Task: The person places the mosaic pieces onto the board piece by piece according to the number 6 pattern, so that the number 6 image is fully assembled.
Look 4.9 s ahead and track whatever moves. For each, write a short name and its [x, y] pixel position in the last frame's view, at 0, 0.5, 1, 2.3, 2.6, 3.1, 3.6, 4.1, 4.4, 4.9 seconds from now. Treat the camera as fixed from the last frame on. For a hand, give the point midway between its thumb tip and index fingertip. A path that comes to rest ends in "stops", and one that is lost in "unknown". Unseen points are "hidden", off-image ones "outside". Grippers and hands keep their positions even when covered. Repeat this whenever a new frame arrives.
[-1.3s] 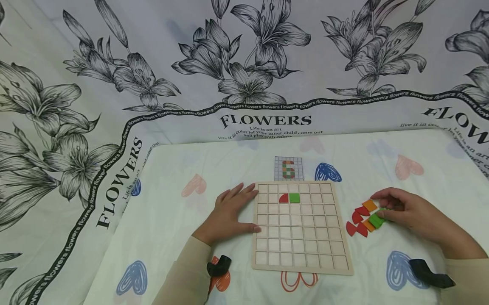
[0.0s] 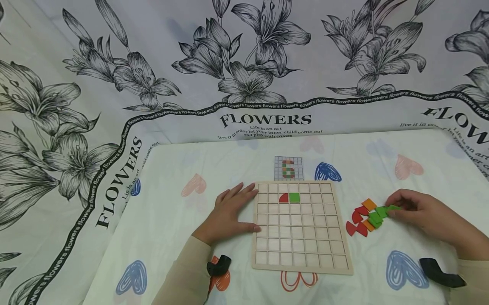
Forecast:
green square mosaic tile: [393, 208] [391, 207] [389, 205] [364, 205] [358, 205] [345, 208] [332, 209] [316, 208] [305, 206] [290, 204]
right hand: [383, 210] [387, 207] [385, 205] [361, 204] [355, 206] [340, 210] [328, 210] [314, 208] [303, 206] [288, 204]

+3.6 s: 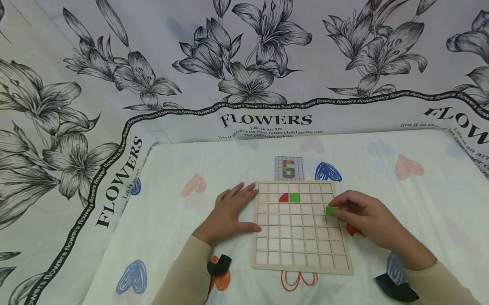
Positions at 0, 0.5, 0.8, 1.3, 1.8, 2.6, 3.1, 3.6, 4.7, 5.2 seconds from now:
green square mosaic tile: [332, 211] [316, 210] [305, 207] [289, 205] [284, 208] stops
right hand: [328, 211] [313, 210] [303, 208] [288, 205] [282, 206] [282, 205] [280, 202] [285, 189] [307, 175] [325, 175]

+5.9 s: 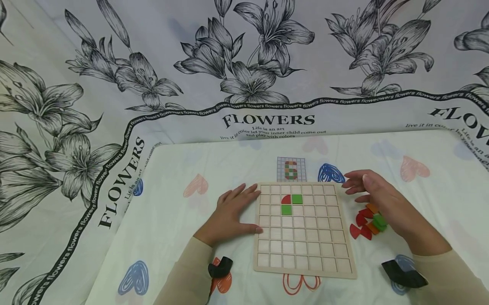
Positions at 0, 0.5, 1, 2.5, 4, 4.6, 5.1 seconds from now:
orange square mosaic tile: [372, 208] [372, 208] [372, 208] [373, 206] [378, 197] [377, 195] [374, 194]
right hand: [348, 179] [365, 179] [374, 183] [367, 205] [368, 196] stops

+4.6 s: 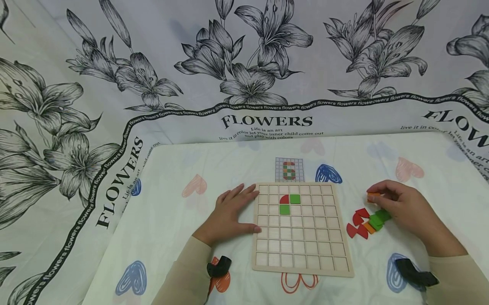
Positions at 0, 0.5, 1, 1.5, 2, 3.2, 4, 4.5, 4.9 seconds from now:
orange square mosaic tile: [373, 196] [371, 194] [369, 194] [367, 195] [359, 198] [341, 206] [319, 211] [308, 209] [297, 207]
right hand: [366, 195] [364, 195] [364, 194] [362, 193] [356, 195] [339, 205] [317, 211] [304, 209] [292, 207]

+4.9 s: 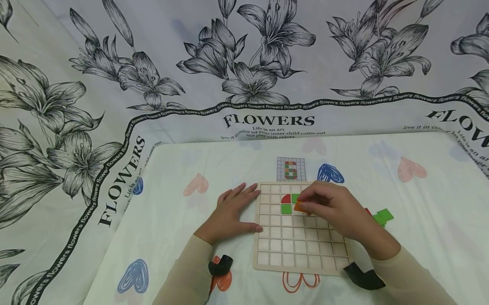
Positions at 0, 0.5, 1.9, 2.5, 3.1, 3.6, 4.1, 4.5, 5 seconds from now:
orange square mosaic tile: [300, 207] [290, 207] [286, 220] stops
right hand: [294, 206] [285, 206] [283, 218] [283, 217] [282, 210] [284, 200] [289, 194] [295, 188] [311, 180]

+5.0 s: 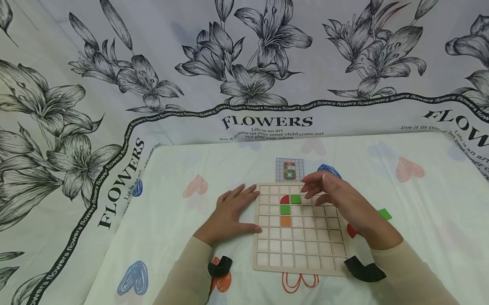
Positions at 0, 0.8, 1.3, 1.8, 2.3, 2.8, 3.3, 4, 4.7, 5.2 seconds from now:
right hand: [309, 180] [333, 178] [353, 180] [368, 183] [376, 188] [380, 197] [378, 213] [378, 216] [381, 216] [383, 213]

